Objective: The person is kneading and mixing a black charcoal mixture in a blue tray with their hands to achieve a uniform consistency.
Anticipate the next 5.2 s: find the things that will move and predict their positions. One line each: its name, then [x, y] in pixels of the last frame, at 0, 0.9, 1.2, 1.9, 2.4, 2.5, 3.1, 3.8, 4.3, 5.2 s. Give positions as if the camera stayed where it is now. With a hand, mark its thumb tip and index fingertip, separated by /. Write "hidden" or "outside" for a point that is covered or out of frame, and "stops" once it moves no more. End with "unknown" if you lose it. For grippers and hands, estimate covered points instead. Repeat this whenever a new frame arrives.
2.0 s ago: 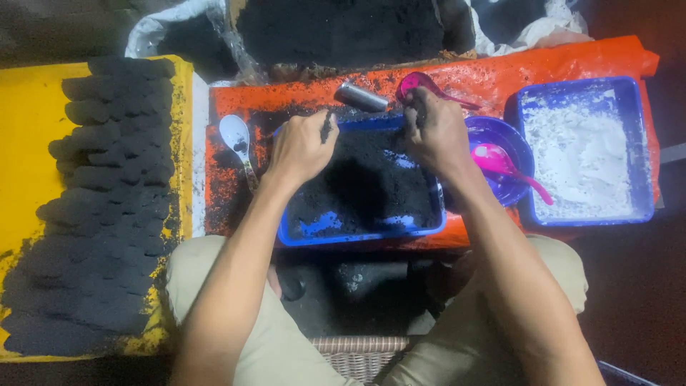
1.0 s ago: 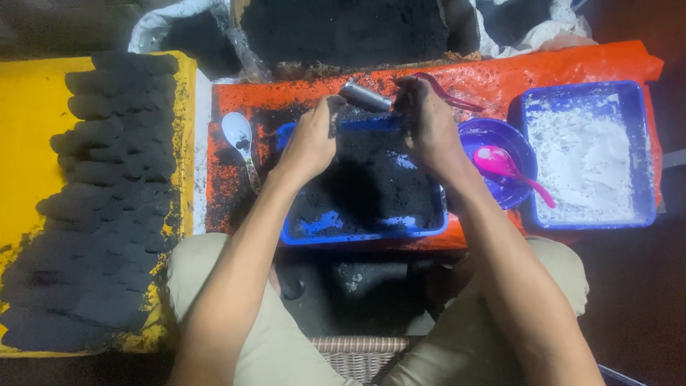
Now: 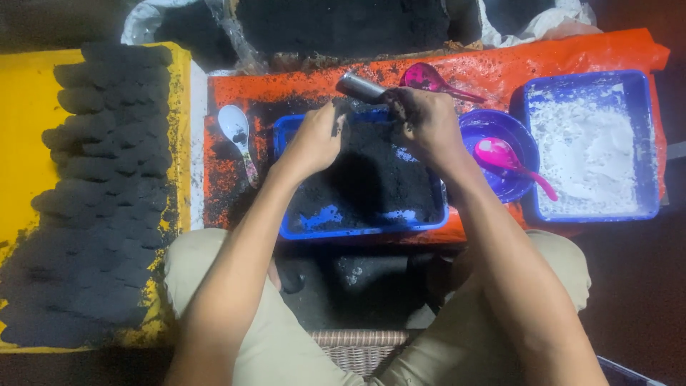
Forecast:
left hand: [341, 124]/[347, 127] [344, 112]/[338, 129] [345, 110]/[337, 133] [356, 126]/[335, 145] [342, 209]/[325, 137] [348, 229]/[337, 152] [339, 198]/[342, 181] [343, 135]/[339, 155] [349, 137]/[346, 151] [344, 101]/[328, 145]
right hand: [385, 107]/[396, 114] [409, 83]/[403, 123] [392, 111]/[386, 102] [398, 116]/[390, 95] [364, 200]/[359, 131] [366, 225]/[354, 149] [372, 190]/[369, 175] [399, 110]/[395, 132] [398, 120]/[401, 116] [400, 94]/[396, 110]

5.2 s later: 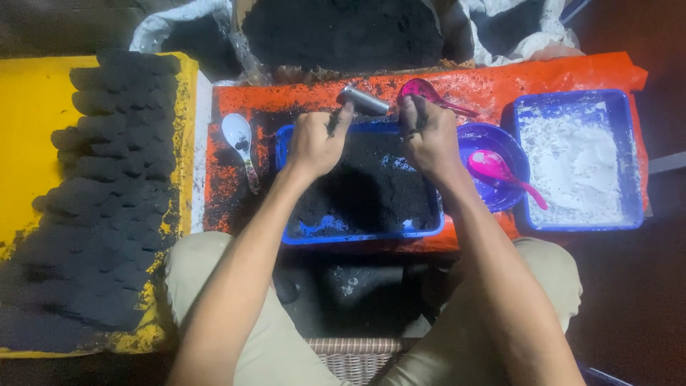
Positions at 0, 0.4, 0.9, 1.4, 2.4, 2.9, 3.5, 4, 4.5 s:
left hand: [349, 108]/[333, 149] [348, 133]/[353, 130] [351, 125]/[339, 150] [345, 139]/[335, 144] [348, 229]/[332, 166] [357, 183]/[330, 137] [357, 185]/[350, 162] [341, 180]/[341, 155] [330, 142]/[334, 131]
right hand: [401, 101]/[398, 118] [402, 117]/[393, 98] [400, 112]/[401, 131] [395, 137]/[397, 131] [383, 206]/[398, 159] [361, 204]/[379, 134] [360, 201]/[351, 162] [389, 174]/[381, 137] [408, 137]/[405, 121]

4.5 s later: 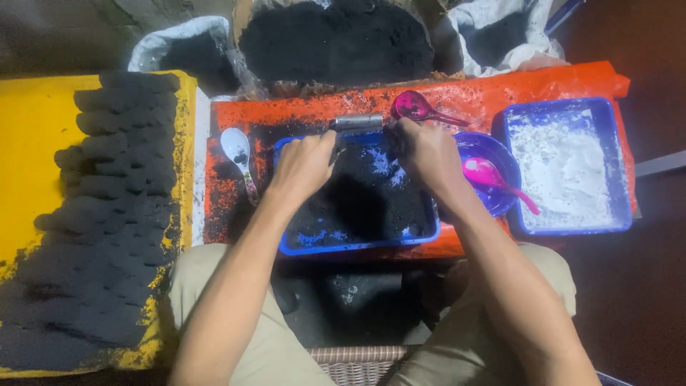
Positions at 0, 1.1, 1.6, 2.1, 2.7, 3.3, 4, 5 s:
left hand: [327, 157]/[331, 146] [336, 150]/[344, 131] [344, 152]/[347, 137] [326, 152]/[338, 127] [343, 153]/[342, 129] [341, 147]/[332, 157] [341, 211]/[317, 190] [359, 192]/[346, 164]
right hand: [402, 150]/[399, 135] [398, 137]/[393, 113] [397, 117]/[399, 131] [400, 131]/[397, 116] [399, 125]/[397, 113] [404, 138]/[404, 138] [402, 164]/[400, 160] [358, 206]/[351, 164]

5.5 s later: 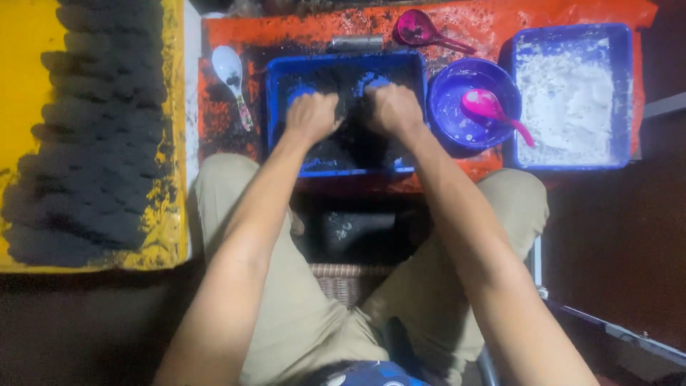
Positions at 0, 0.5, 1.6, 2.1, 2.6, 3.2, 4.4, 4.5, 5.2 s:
black charcoal mixture: [350, 118] [350, 136] [349, 139] [349, 135] [349, 115] [347, 101] stops
left hand: [336, 118]/[332, 109] [335, 96]/[345, 82] [338, 97]/[338, 67] [353, 83]/[335, 100] [343, 52]/[331, 79] [325, 67]/[325, 76] [351, 103]/[340, 74] [346, 104]/[338, 79] [314, 86]/[321, 65]
right hand: [368, 116]/[368, 99] [403, 92]/[391, 69] [388, 76]/[386, 65] [368, 45]/[377, 69] [367, 24]/[370, 32] [390, 64]/[389, 52] [344, 117]/[346, 79] [345, 121]/[346, 83] [381, 83]/[377, 58]

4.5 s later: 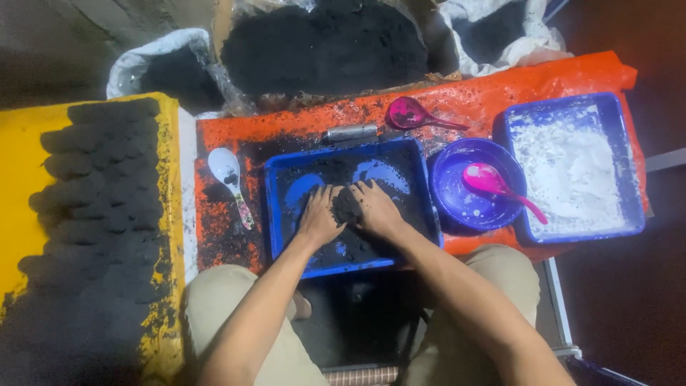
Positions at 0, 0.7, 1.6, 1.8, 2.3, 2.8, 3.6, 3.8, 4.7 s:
black charcoal mixture: [346, 208] [351, 216] [356, 215] [356, 215] [357, 215] [355, 215] [352, 215] [350, 215] [360, 230]
left hand: [351, 214]/[340, 186] [319, 210]/[323, 187] [335, 190]/[326, 176] [320, 189]/[325, 174] [345, 185]/[327, 201] [335, 188]/[325, 197] [355, 217]/[339, 187] [355, 218]/[344, 189] [349, 205]/[339, 215]
right hand: [351, 226]/[347, 188] [386, 194]/[378, 169] [393, 164]/[391, 163] [398, 183]/[397, 145] [398, 165]/[395, 155] [393, 177]/[396, 170] [350, 234]/[352, 181] [348, 244]/[343, 196] [378, 201]/[381, 190]

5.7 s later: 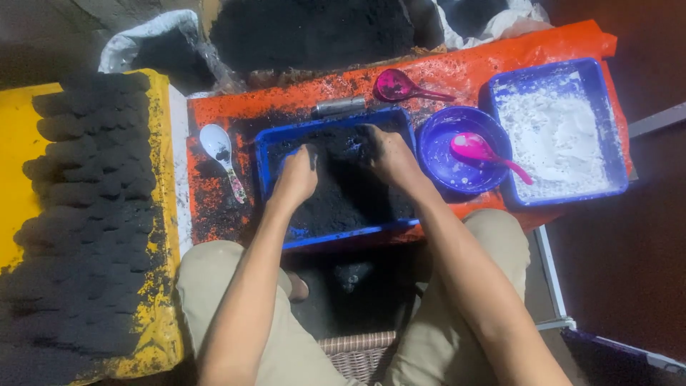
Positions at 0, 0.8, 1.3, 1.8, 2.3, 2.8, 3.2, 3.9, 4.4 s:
left hand: [312, 167]/[310, 161] [316, 172]/[318, 171] [336, 207]/[314, 179] [338, 199]/[328, 166] [346, 191]/[343, 159] [334, 174]/[324, 143] [322, 175]/[310, 147] [337, 196]/[332, 175] [306, 166]/[302, 146]
right hand: [363, 154]/[359, 133] [386, 174]/[379, 157] [378, 185]/[380, 171] [347, 199]/[348, 166] [346, 188]/[343, 160] [349, 160]/[351, 136] [357, 160]/[361, 131] [352, 203]/[339, 178] [376, 149]/[369, 125]

